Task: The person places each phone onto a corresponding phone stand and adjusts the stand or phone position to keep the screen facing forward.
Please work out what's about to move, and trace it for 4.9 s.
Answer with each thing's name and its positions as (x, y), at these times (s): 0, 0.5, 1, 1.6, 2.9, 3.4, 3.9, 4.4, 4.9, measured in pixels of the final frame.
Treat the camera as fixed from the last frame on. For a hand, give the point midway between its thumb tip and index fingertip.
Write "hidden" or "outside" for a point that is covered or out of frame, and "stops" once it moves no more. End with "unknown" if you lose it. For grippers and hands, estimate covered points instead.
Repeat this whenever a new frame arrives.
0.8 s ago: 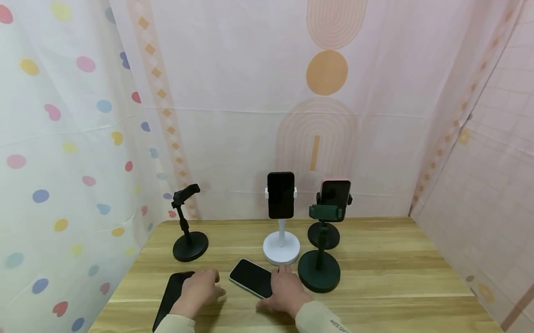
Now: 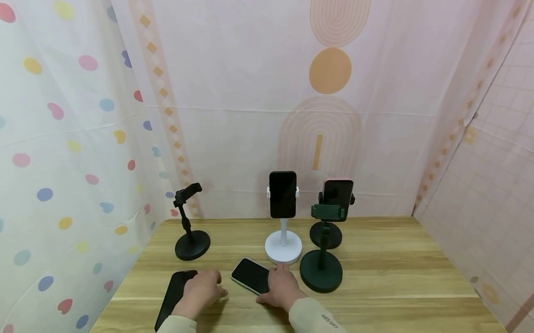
phone with a pale case: (256, 278) (256, 278) (256, 278) (256, 279) (262, 276) (271, 275) (285, 275) (296, 274) (304, 272)
left hand: (213, 287) (213, 288) (213, 287) (214, 288) (217, 289) (219, 289) (223, 291) (225, 292) (237, 285)
right hand: (253, 284) (251, 284) (251, 286) (252, 288) (260, 284) (270, 282) (282, 284) (292, 284) (298, 281)

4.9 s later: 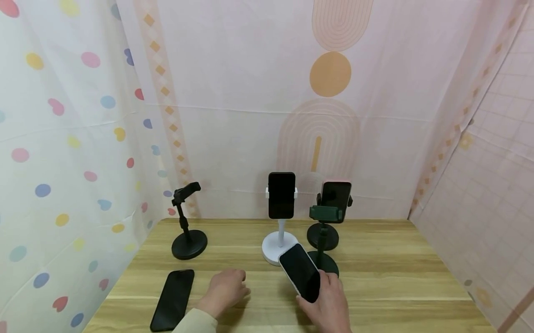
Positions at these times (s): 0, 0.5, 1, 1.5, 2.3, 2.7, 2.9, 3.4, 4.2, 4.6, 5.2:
phone with a pale case: (301, 273) (307, 270) (314, 267) (321, 263) (328, 252) (330, 246) (331, 244) (330, 234) (326, 220) stops
left hand: (234, 285) (248, 272) (263, 255) (278, 239) (294, 218) (301, 210) (302, 209) (302, 212) (301, 211) (301, 210) (302, 216)
right hand: (295, 281) (300, 278) (305, 276) (311, 271) (317, 261) (318, 254) (318, 252) (316, 243) (309, 229) stops

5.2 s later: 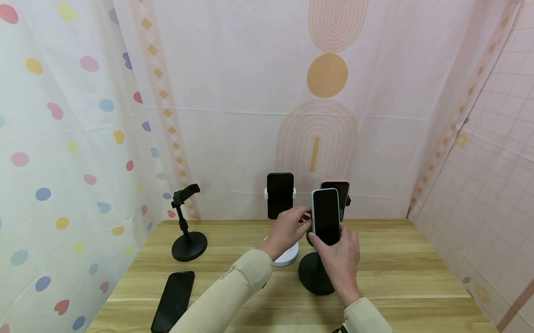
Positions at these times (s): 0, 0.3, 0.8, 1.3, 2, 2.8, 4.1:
right hand: (310, 227) (311, 227) (311, 227) (313, 228) (313, 228) (317, 228) (321, 212)

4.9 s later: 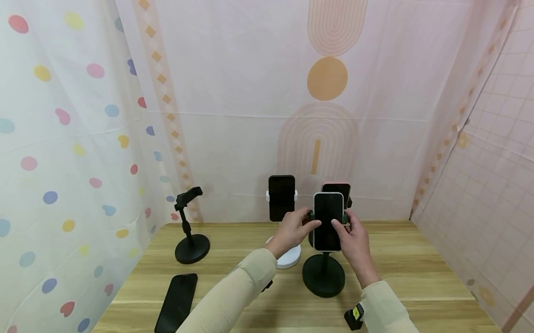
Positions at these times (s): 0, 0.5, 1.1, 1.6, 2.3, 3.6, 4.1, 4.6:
left hand: (305, 220) (305, 221) (306, 216) (304, 213) (305, 230) (302, 245) (298, 253) (289, 267)
right hand: (323, 213) (324, 214) (324, 212) (322, 217) (325, 230) (328, 248) (326, 256) (323, 263)

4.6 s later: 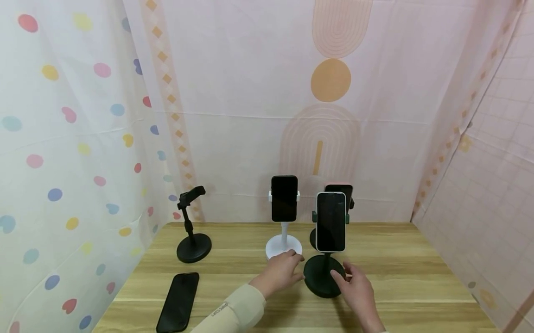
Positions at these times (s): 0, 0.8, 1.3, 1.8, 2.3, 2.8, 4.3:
left hand: (291, 267) (259, 283) (241, 279) (226, 274) (206, 264) (191, 249) (178, 220)
right hand: (325, 263) (319, 285) (315, 296) (314, 296) (313, 297) (314, 295) (317, 294)

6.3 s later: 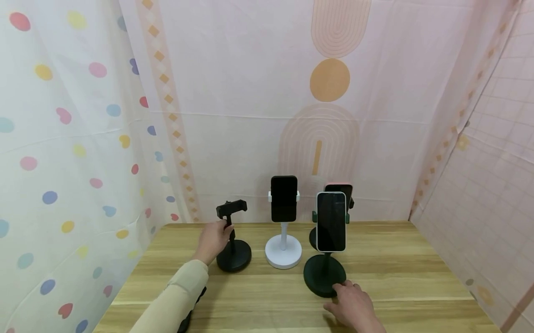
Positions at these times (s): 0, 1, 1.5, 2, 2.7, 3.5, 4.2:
black phone stand: (232, 240) (246, 248) (254, 257) (264, 264) (282, 271) (283, 262) (283, 259)
left hand: (220, 228) (234, 236) (242, 244) (252, 252) (271, 257) (272, 250) (272, 248)

